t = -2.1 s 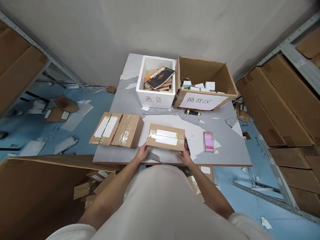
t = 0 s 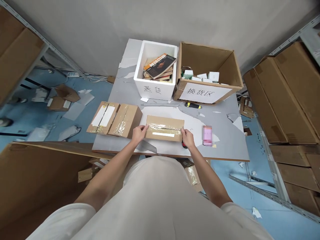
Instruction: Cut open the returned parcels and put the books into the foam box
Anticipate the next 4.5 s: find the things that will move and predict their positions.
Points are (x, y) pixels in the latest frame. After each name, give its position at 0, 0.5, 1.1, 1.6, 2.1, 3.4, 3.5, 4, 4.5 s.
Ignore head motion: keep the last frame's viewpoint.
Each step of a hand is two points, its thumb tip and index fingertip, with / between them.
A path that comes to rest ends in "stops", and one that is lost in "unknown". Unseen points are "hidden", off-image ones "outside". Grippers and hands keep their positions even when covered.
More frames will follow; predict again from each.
red and black utility knife: (183, 145) (183, 145) (183, 145) (183, 145) (183, 145) (183, 145) (184, 136) (187, 136) (162, 123)
left hand: (148, 126)/(147, 131) (145, 132)/(147, 132) (146, 133)/(146, 134) (148, 126)/(146, 132) (149, 142)/(150, 139) (150, 128)/(145, 124) (151, 128)/(145, 123) (160, 138)/(160, 128) (158, 137)/(160, 131)
right hand: (182, 129)/(181, 134) (184, 135)/(180, 134) (181, 136)/(180, 137) (180, 129)/(181, 135) (177, 146)/(179, 137) (186, 130)/(184, 130) (183, 136)/(186, 132) (186, 138)/(187, 134) (169, 128)/(160, 120)

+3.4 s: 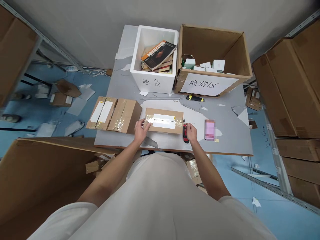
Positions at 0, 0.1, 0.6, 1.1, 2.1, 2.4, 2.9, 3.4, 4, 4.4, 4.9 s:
red and black utility knife: (186, 133) (185, 131) (187, 131) (135, 122) (144, 127) (188, 129) (207, 138) (212, 134) (212, 127) (206, 132) (207, 140)
left hand: (149, 124)/(145, 119) (150, 124)/(144, 118) (159, 133)/(159, 123) (158, 133)/(159, 126) (158, 133)/(159, 128) (158, 133)/(159, 128) (157, 135)/(160, 130) (161, 134)/(160, 126) (159, 134)/(158, 110) (160, 134)/(158, 111) (161, 128)/(157, 110)
right hand: (186, 124)/(184, 125) (184, 131)/(187, 127) (187, 133)/(188, 128) (168, 123)/(159, 115) (182, 124)/(171, 122) (207, 131)/(191, 125) (212, 142)/(195, 134) (195, 137)/(195, 129) (193, 135)/(193, 128) (194, 142)/(192, 133) (196, 142)/(196, 139)

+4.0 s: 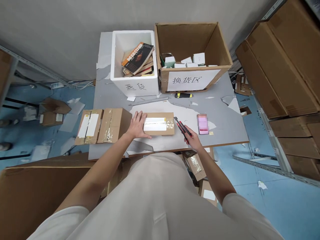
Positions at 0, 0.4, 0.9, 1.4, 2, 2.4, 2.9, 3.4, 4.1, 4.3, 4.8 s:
red and black utility knife: (183, 129) (184, 136) (187, 134) (177, 113) (172, 116) (172, 139) (175, 112) (181, 127) (184, 136) (185, 136) (192, 127)
left hand: (151, 138)/(146, 114) (152, 138)/(146, 115) (151, 132)/(145, 115) (138, 131)/(137, 128) (144, 135)/(141, 132) (145, 111)/(144, 106) (141, 134)/(133, 129) (155, 136)/(149, 115) (155, 136)/(148, 115) (154, 136)/(147, 115) (152, 131)/(145, 115)
right hand: (185, 133)/(185, 125) (186, 140)/(184, 132) (188, 140)/(188, 137) (176, 114)/(178, 113) (172, 120)/(174, 117) (172, 142)/(172, 139) (174, 114)/(175, 111) (181, 133)/(182, 123) (187, 141)/(182, 133) (188, 141)/(184, 132) (191, 133)/(192, 131)

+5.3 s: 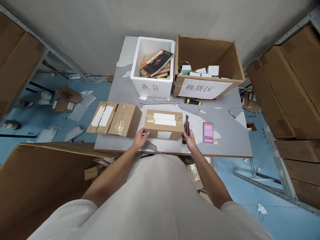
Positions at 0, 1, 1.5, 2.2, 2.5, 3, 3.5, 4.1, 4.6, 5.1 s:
red and black utility knife: (186, 129) (184, 136) (188, 127) (188, 119) (159, 122) (156, 121) (191, 127) (191, 131) (191, 133) (193, 140)
left hand: (149, 133)/(148, 129) (150, 142)/(149, 136) (147, 129)/(147, 130) (154, 132)/(151, 123) (158, 135)/(160, 128) (158, 135)/(159, 128) (158, 134)/(159, 128) (160, 136)/(158, 114) stops
right hand: (184, 132)/(185, 130) (182, 138)/(183, 137) (185, 130)/(187, 128) (185, 126)/(187, 120) (164, 128)/(158, 120) (162, 125)/(155, 119) (200, 130)/(189, 125) (192, 134)/(193, 126) (194, 136)/(192, 128) (196, 145)/(193, 137)

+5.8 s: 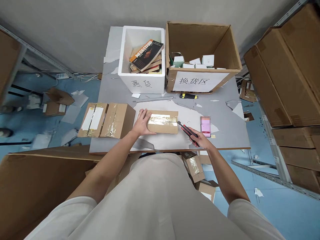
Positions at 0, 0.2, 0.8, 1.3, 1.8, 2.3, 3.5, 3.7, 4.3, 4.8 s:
red and black utility knife: (189, 132) (188, 139) (164, 143) (140, 118) (152, 129) (150, 143) (174, 131) (174, 129) (173, 130) (175, 140)
left hand: (155, 135)/(152, 113) (155, 135)/(152, 113) (138, 109)/(142, 108) (141, 136)/(140, 137) (144, 129)/(142, 127) (149, 104)/(150, 99) (154, 135)/(151, 112) stops
right hand: (191, 135)/(188, 127) (190, 142)/(187, 134) (181, 133)/(182, 131) (171, 109)/(171, 107) (178, 124)/(179, 122) (171, 138)/(172, 137) (183, 134)/(185, 124) (183, 133)/(185, 124) (187, 135)/(184, 125) (188, 143)/(186, 134)

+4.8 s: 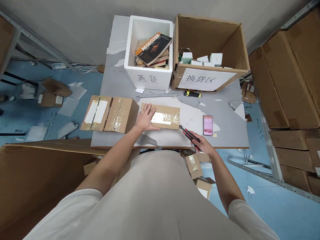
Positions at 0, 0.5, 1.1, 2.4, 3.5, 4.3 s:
red and black utility knife: (190, 135) (195, 126) (193, 123) (174, 137) stops
left hand: (161, 129)/(156, 108) (153, 119)/(149, 107) (150, 130)/(151, 120) (148, 132)/(146, 111) (156, 121)/(154, 115) (150, 129)/(140, 110)
right hand: (193, 140)/(191, 132) (193, 129)/(195, 119) (189, 128)/(193, 122) (172, 123)/(171, 116) (171, 125)/(168, 124) (177, 123)/(181, 112)

